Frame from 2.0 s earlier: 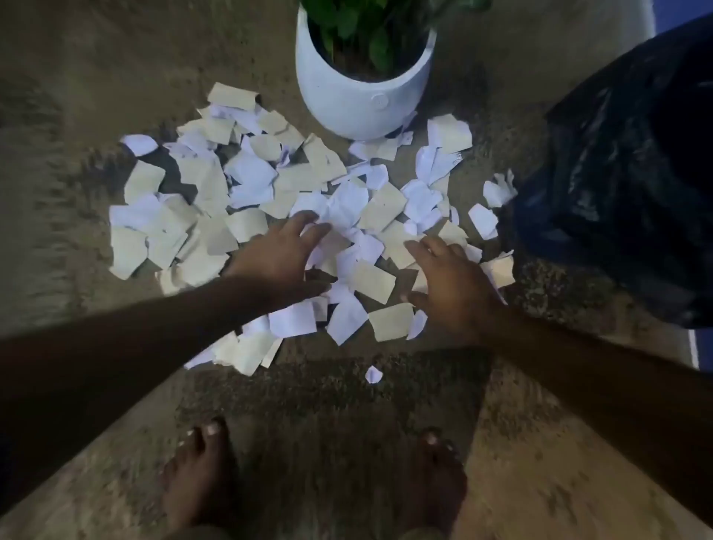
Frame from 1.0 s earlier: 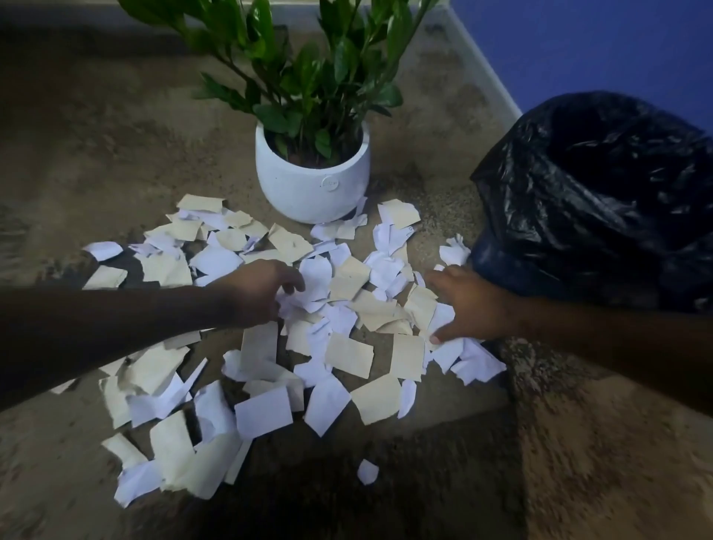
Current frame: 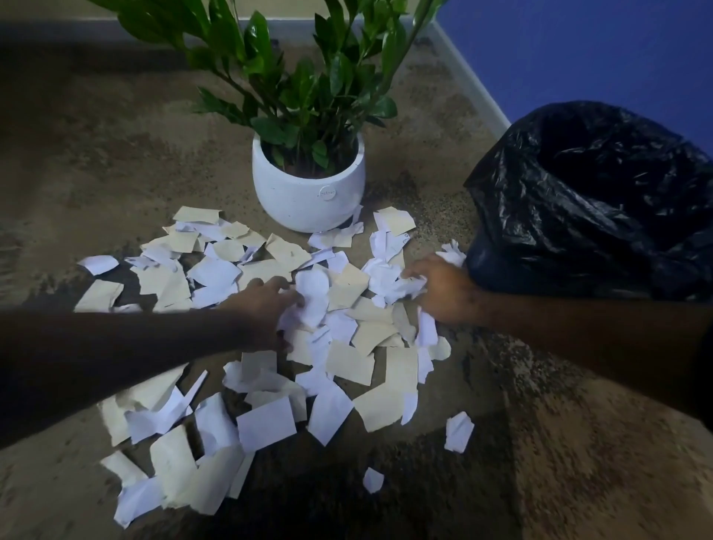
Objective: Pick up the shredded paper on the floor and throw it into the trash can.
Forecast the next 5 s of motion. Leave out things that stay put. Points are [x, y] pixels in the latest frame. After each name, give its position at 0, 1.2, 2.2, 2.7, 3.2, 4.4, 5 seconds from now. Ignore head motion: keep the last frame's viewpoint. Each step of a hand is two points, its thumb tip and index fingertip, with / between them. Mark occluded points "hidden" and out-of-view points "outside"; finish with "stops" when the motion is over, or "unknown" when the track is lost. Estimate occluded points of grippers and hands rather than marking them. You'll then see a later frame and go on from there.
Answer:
handful of paper scraps: [309, 298] [296, 270] [473, 160] [698, 83] hidden hidden hidden
handful of paper scraps: [408, 289] [429, 272] hidden hidden hidden hidden hidden
handful of paper scraps: hidden hidden hidden hidden hidden [381, 355] [398, 353]
left hand: [291, 351]/[304, 303] [273, 283]/[287, 282] [424, 204]/[439, 188] [679, 116]/[659, 89] [584, 144]/[582, 131] [335, 364]/[344, 304] [343, 390]/[355, 321]
right hand: [423, 294]/[408, 271] [414, 259]/[409, 255] [637, 162]/[627, 143] [687, 123]/[686, 120] [638, 124]/[621, 138] [419, 398]/[367, 332] [412, 341]/[394, 335]

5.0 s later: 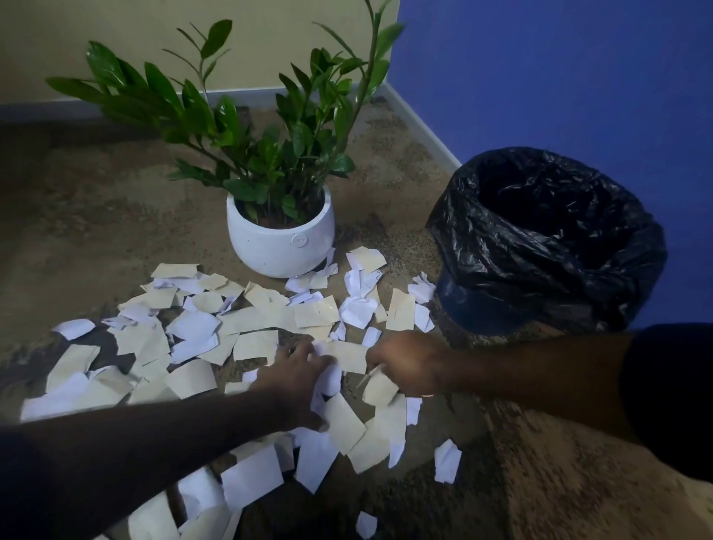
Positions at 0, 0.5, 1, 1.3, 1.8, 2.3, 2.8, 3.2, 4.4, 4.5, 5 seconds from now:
handful of paper scraps: [324, 384] [314, 370] [317, 349] [312, 316] [329, 266] [478, 179] [548, 197] [517, 250] hidden hidden hidden
handful of paper scraps: [379, 386] [424, 403] [378, 417] [371, 350] [484, 129] [583, 158] hidden hidden hidden hidden hidden
handful of paper scraps: hidden hidden hidden hidden hidden hidden hidden hidden [236, 416] [236, 416] [251, 420]
left hand: [329, 431]/[335, 359] [311, 370]/[317, 364] [321, 349]/[322, 333] [316, 316]/[318, 299] [347, 259]/[337, 251] [508, 164]/[493, 152] [578, 133]/[587, 166] [544, 151]/[542, 175] [208, 458]/[201, 376] [223, 476]/[216, 377] [234, 441]/[251, 404]
right hand: [391, 373]/[374, 369] [416, 393]/[407, 382] [379, 398]/[371, 393] [379, 338]/[380, 334] [481, 136]/[498, 136] [560, 175]/[553, 172] [561, 173]/[533, 197] [578, 218]/[565, 206] [358, 391]/[348, 373] [359, 417]/[344, 381] [361, 466]/[335, 394]

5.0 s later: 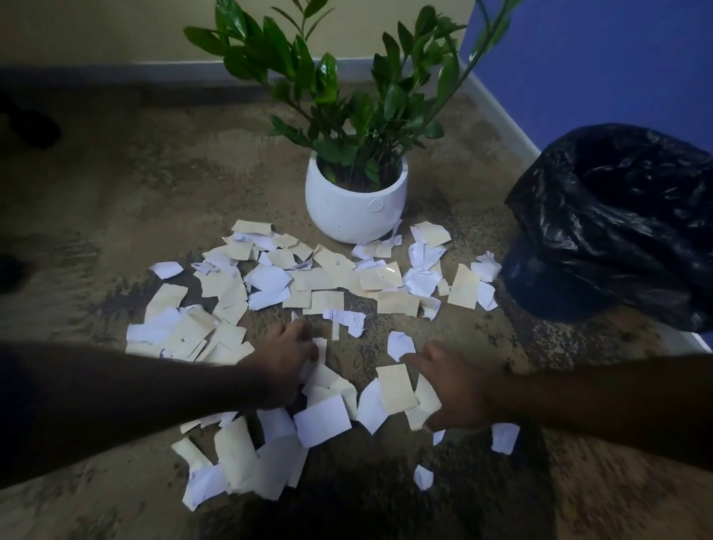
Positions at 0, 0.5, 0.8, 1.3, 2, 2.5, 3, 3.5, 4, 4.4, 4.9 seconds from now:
handful of paper scraps: [317, 370] [341, 377] [339, 385] [335, 386] [338, 391] [341, 389] [355, 350] [354, 339] [354, 328] [392, 267] [476, 201]
handful of paper scraps: [410, 394] [387, 392] [407, 395] [384, 400] [401, 337] [441, 393] [436, 403] [432, 402] [442, 393] [509, 250] [672, 165]
left hand: [303, 385]/[318, 355] [333, 371]/[358, 347] [342, 435]/[376, 365] [335, 375]/[358, 350] [337, 420]/[369, 364] [346, 387]/[357, 371] [359, 347]/[348, 344] [357, 334]/[343, 334] [359, 324]/[347, 324] [397, 261]/[387, 263] [485, 193]/[480, 199]
right hand: [421, 424]/[399, 356] [408, 397]/[381, 384] [427, 371]/[416, 376] [380, 423]/[365, 370] [393, 340]/[400, 344] [438, 398]/[409, 369] [436, 406]/[417, 370] [435, 402]/[420, 375] [435, 377]/[430, 370] [474, 236]/[485, 221] [661, 152]/[687, 139]

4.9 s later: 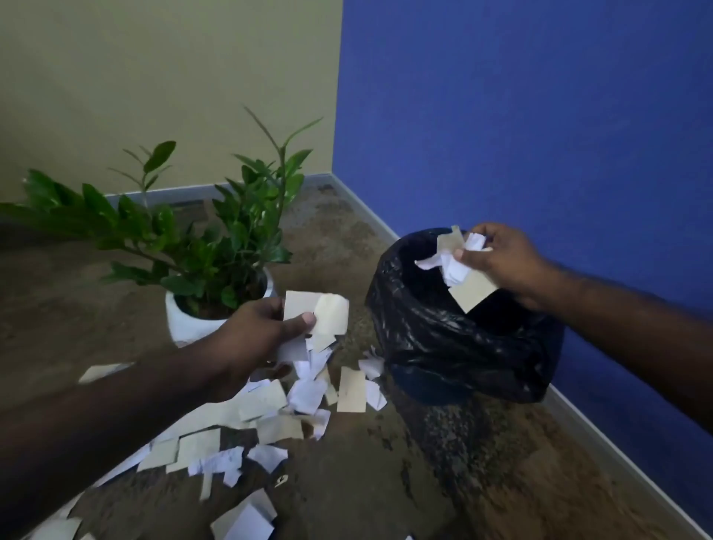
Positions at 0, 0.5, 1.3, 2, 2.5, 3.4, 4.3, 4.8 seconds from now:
handful of paper scraps: [314, 321] [444, 235] hidden hidden hidden hidden hidden hidden
handful of paper scraps: [459, 267] [477, 283] hidden hidden hidden hidden hidden hidden
handful of paper scraps: hidden hidden hidden hidden [263, 416] [265, 456] [262, 477] [249, 466]
handful of paper scraps: hidden hidden hidden [329, 392] [329, 392] [289, 417] [306, 455] [304, 425]
left hand: [315, 315]/[317, 318] [439, 230]/[439, 240] [481, 244]/[485, 255] [256, 379]/[264, 383] [270, 461]/[268, 419] [263, 431]/[269, 433] [261, 478]/[269, 464] [245, 468]/[251, 461]
right hand: [454, 255]/[465, 246] [454, 268]/[470, 249] [493, 254]/[483, 253] [349, 277]/[345, 280] [339, 438]/[329, 406] [279, 472]/[275, 411] [312, 463]/[307, 460] [310, 434]/[308, 426]

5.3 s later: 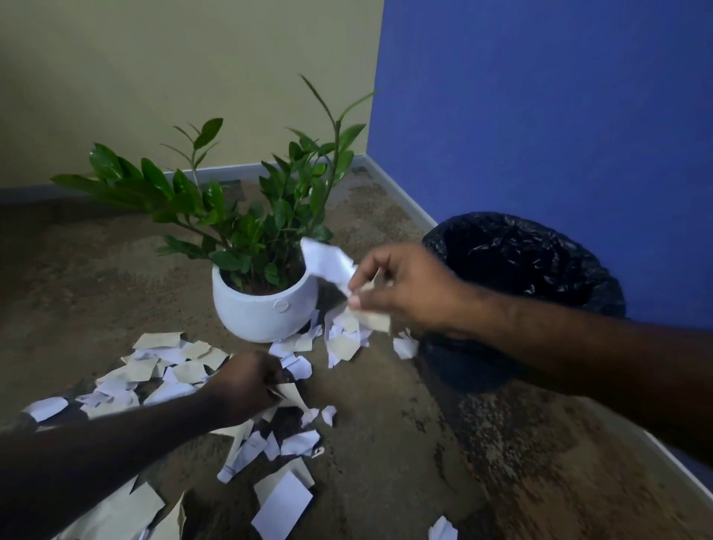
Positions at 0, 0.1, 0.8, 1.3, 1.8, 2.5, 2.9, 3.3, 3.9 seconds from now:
handful of paper scraps: [282, 396] [286, 395] [374, 331] [515, 259] hidden hidden hidden hidden hidden
handful of paper scraps: [348, 284] [377, 235] hidden hidden hidden hidden hidden hidden hidden
handful of paper scraps: [346, 336] [346, 336] [346, 336] [346, 336] [346, 336] [346, 336] [346, 336] [338, 337] [281, 365]
left hand: [275, 396]/[281, 388] [277, 395]/[285, 391] [371, 338]/[366, 335] [529, 257]/[518, 241] [421, 281]/[425, 281] [240, 412]/[238, 383] [261, 405]/[234, 355] [276, 405]/[250, 367] [281, 396]/[266, 355]
right hand: [351, 305]/[356, 291] [378, 254]/[384, 240] [495, 282]/[499, 269] [535, 259]/[533, 257] [501, 245]/[500, 246] [336, 275]/[339, 276] [319, 384]/[332, 341] [308, 343]/[344, 296] [261, 387]/[274, 362]

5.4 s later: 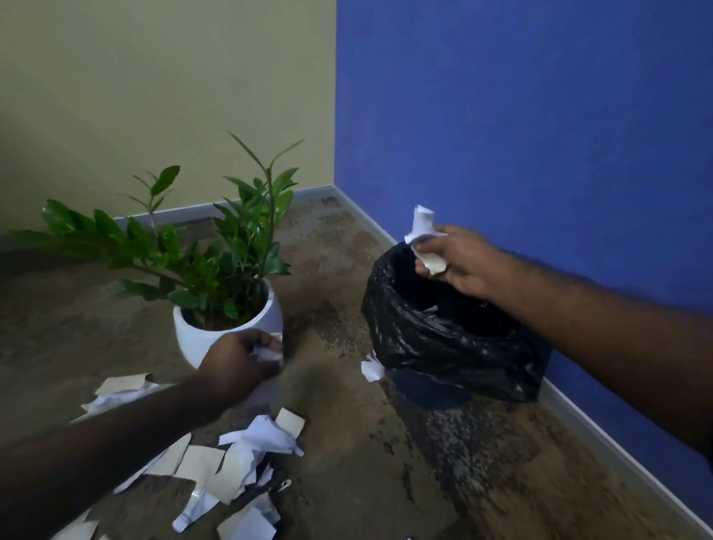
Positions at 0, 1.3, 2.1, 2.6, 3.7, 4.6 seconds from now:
handful of paper scraps: [426, 241] [454, 312] hidden hidden hidden hidden
handful of paper scraps: [254, 448] [254, 448] [254, 448] [254, 448] [243, 459] outside
crumpled white paper scrap: [372, 369] [372, 369] [372, 369] [372, 369] [345, 452] outside
left hand: [284, 362]/[282, 351] [441, 247]/[439, 259] [219, 438]/[220, 391] [248, 462]/[265, 403] [234, 443]/[235, 439] outside/[267, 515]
right hand: [414, 250]/[413, 238] [456, 270]/[459, 270] [288, 301]/[288, 304] [334, 421]/[344, 386] [347, 451]/[349, 449] outside

